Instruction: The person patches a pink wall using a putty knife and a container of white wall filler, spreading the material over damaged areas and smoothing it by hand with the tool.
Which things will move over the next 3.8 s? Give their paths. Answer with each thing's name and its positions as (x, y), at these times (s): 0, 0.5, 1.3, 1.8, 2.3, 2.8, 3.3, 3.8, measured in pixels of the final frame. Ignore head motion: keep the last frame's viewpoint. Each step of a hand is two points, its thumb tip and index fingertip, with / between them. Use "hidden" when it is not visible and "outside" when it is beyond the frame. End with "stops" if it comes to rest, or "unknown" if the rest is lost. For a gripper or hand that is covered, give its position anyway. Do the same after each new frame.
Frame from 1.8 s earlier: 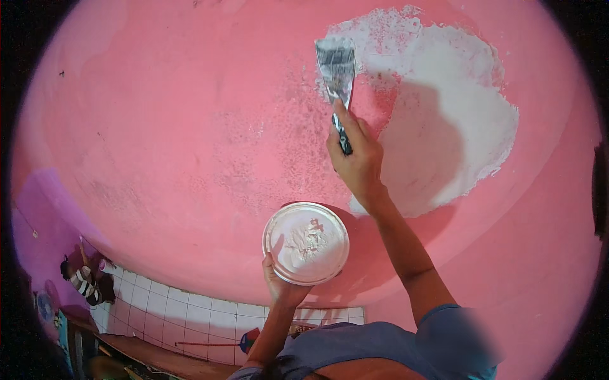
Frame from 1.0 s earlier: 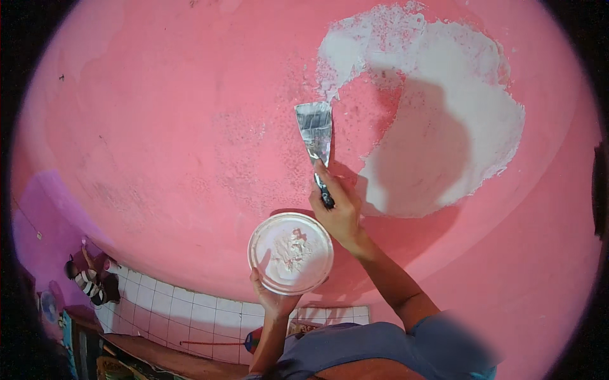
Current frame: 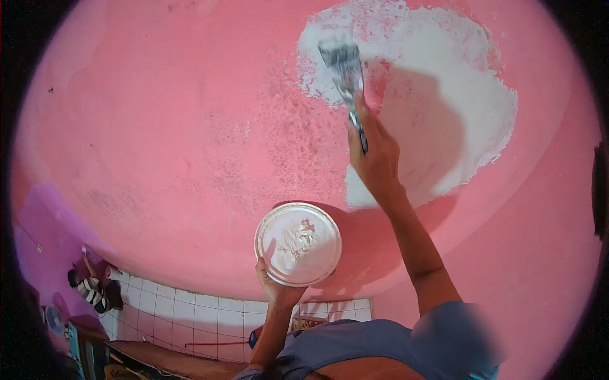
metal putty knife with black handle: (350, 90) (364, 62) (371, 107) (415, 43) (373, 34) outside (397, 6) (350, 30)
right hand: (351, 133)/(360, 99) (360, 109)/(366, 75) (380, 140)/(380, 113) (438, 56)/(439, 35) (391, 37)/(380, 20) outside (418, 11)/outside (371, 30)/(356, 14)

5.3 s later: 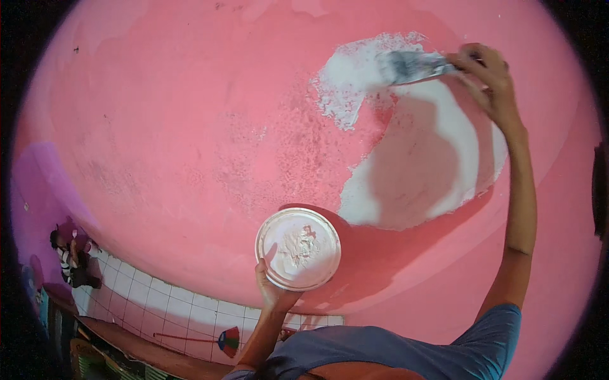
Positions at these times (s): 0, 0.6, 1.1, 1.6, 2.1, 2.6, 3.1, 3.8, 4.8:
metal putty knife with black handle: (440, 65) (454, 58) (454, 62) (440, 51) (409, 50) (401, 66) (389, 70) (399, 51) (409, 38)
right hand: (453, 75)/(448, 55) (468, 71)/(466, 52) (469, 77)/(465, 57) (458, 66)/(454, 48) (430, 61)/(424, 41) (423, 73)/(415, 53) (404, 78)/(393, 58) (414, 58)/(408, 46) (418, 46)/(418, 29)

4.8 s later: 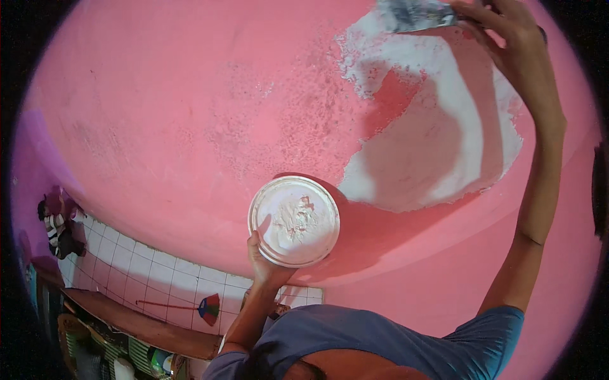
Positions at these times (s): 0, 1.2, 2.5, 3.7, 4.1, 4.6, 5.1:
metal putty knife with black handle: (451, 15) (486, 28) (459, 24) (410, 35) (398, 28) (399, 22) (401, 10)
right hand: (459, 24)/(462, 10) (512, 51)/(504, 26) (475, 40)/(469, 19) (425, 41)/(417, 26) (422, 26)/(416, 14) (414, 26)/(408, 13) (420, 10)/outside

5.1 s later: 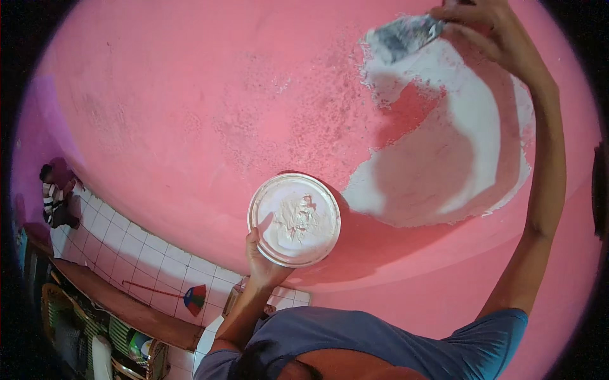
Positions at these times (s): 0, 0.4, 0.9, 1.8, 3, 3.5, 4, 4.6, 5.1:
metal putty knife with black handle: (431, 27) (425, 37) (429, 37) (444, 41) (457, 62) (462, 68) (491, 54) (486, 33) (475, 31)
right hand: (449, 29)/(443, 16) (440, 41)/(434, 28) (440, 48)/(435, 35) (469, 50)/(458, 30) (476, 74)/(466, 54) (481, 78)/(472, 57) (506, 69)/(499, 49) (504, 49)/(496, 31) (493, 40)/(483, 20)

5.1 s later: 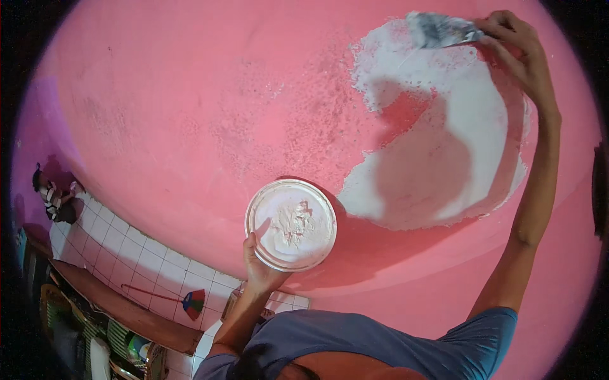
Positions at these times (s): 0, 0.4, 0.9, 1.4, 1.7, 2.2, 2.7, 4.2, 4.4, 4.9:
metal putty knife with black handle: (471, 31) (425, 46) (430, 47) (425, 48) (464, 10) (477, 17) (483, 26) (474, 49) (497, 44) (515, 44)
right hand: (490, 40)/(479, 20) (447, 51)/(432, 30) (451, 48)/(435, 30) (444, 51)/(436, 38) (478, 16)/(471, 7) (490, 24)/(483, 13) (500, 37)/(491, 21) (491, 53)/(480, 36) (511, 50)/(499, 33) (526, 70)/(516, 47)

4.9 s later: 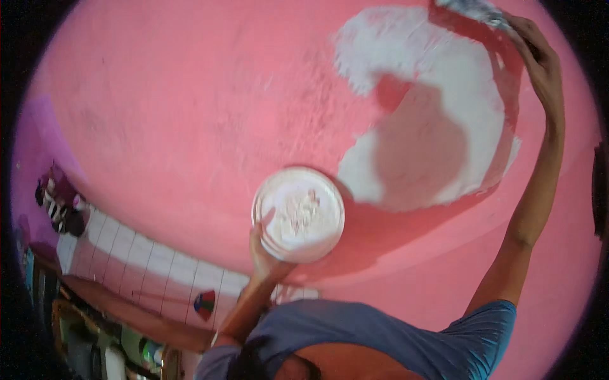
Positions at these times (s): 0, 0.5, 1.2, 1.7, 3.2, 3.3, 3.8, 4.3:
metal putty knife with black handle: (491, 16) (322, 230) (328, 243) (345, 240) (362, 241) (360, 237) (357, 235) (352, 248)
round white lid holding wall filler: (298, 215) (271, 222) (273, 226) (268, 227) (273, 227) (276, 228) (285, 232) (287, 235)
left hand: (254, 224)/(280, 204) (235, 239)/(260, 211) (243, 250)/(260, 221) (235, 252)/(255, 223) (239, 254)/(257, 222) (242, 255)/(262, 223) (259, 261)/(275, 229) (264, 253)/(278, 227)
right hand: (505, 40)/(493, 18) (337, 243)/(332, 230) (342, 253)/(335, 241) (357, 252)/(349, 242) (371, 248)/(363, 235) (373, 245)/(365, 227) (373, 243)/(362, 226) (366, 252)/(353, 237)

